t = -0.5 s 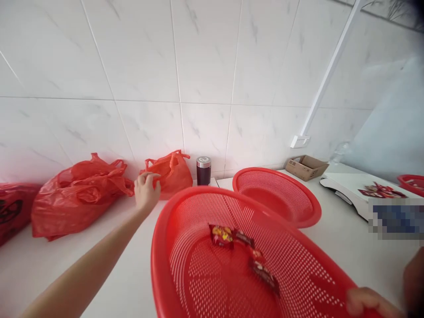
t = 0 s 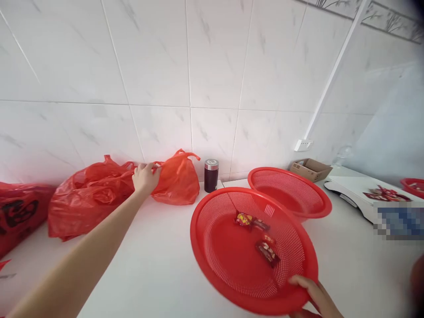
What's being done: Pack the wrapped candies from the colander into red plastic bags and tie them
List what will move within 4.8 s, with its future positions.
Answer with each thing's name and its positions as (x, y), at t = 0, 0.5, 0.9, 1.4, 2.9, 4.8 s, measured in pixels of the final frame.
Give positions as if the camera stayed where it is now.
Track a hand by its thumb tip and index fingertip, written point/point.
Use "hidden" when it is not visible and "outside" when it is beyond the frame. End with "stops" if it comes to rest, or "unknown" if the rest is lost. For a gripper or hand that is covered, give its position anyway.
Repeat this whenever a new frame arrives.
red plastic bag: hidden (149, 211) (155, 298) outside outside hidden
left hand: (157, 166)/(155, 168) (132, 217)/(132, 220) (136, 268)/(135, 268) (96, 254)/(101, 242) outside unknown

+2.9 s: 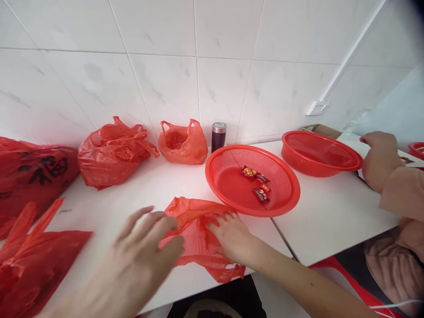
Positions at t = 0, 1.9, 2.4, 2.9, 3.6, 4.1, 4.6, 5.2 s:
red plastic bag: (199, 237) hidden hidden (211, 247) (208, 244) (175, 240) (179, 214) (176, 217)
bunch of dark red wrapped candies: (263, 188) (263, 188) (263, 193) (256, 176) (192, 230) hidden hidden hidden
right hand: (214, 252)/(208, 227) (222, 198)/(215, 192) (260, 203)/(250, 182) (251, 183)/(251, 178) (258, 253)/(254, 242) (273, 207)/(265, 211) (239, 152)/(221, 146) (191, 173)/(190, 174)

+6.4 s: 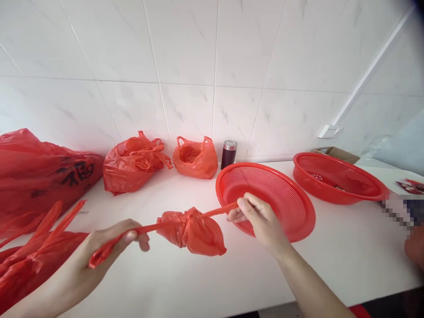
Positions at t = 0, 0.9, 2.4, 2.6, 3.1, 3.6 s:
red plastic bag: (193, 232) (186, 248) (186, 248) (178, 244) (176, 253) (132, 275)
right hand: (238, 201)/(243, 216) (207, 233)/(209, 237) (209, 246)/(196, 234) (210, 243)/(202, 226) (206, 240)/(209, 240) (207, 235)/(208, 229)

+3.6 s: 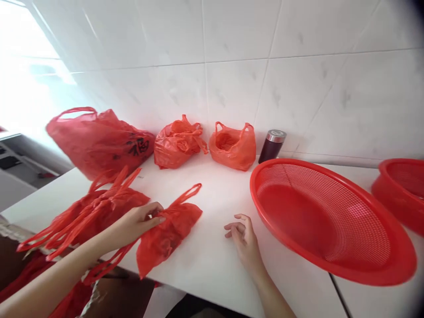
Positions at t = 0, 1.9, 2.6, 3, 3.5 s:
red plastic bag: hidden hidden (214, 151) (214, 225) (214, 233)

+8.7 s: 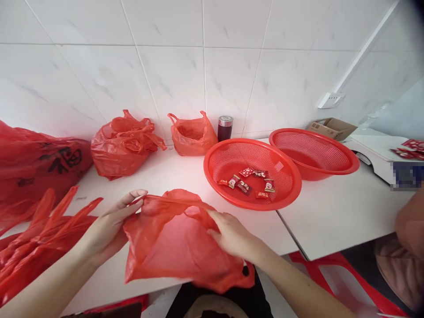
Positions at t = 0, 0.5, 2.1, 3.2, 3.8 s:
red plastic bag: (182, 243) hidden hidden (200, 234) (196, 239)
red candy with gold ends: (234, 181) (234, 181) (230, 180) (188, 213) (188, 213)
small orange-red wrapped candy: (223, 183) (223, 183) (223, 183) hidden (190, 214)
left hand: (147, 206)/(144, 199) (191, 228)/(196, 228) unknown

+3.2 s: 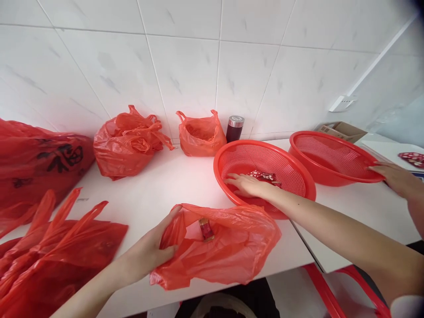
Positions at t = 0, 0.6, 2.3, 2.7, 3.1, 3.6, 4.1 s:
red plastic bag: (215, 246) (212, 251) (210, 243) (209, 244) (217, 244) (209, 247) (207, 245)
small orange-red wrapped candy: hidden (205, 224) (211, 239) stops
pair of red and gold wrapped candies: (276, 195) (276, 195) (272, 195) (270, 195) (229, 195) (196, 232) (196, 232)
pair of red and white patterned candies: (263, 176) (263, 176) (263, 176) (263, 176) (263, 176) (263, 176) (253, 176)
left hand: (174, 247)/(179, 207) (176, 238)/(177, 202) (170, 253)/(177, 218) (154, 258)/(162, 227) (171, 244)/(175, 214) (165, 250)/(171, 216) (161, 245)/(165, 213)
right hand: (236, 194)/(226, 185) (210, 222)/(204, 226) (274, 201)/(272, 198) (273, 201)/(272, 198) (232, 206)/(231, 196) (215, 193)/(210, 188) (252, 183)/(251, 175)

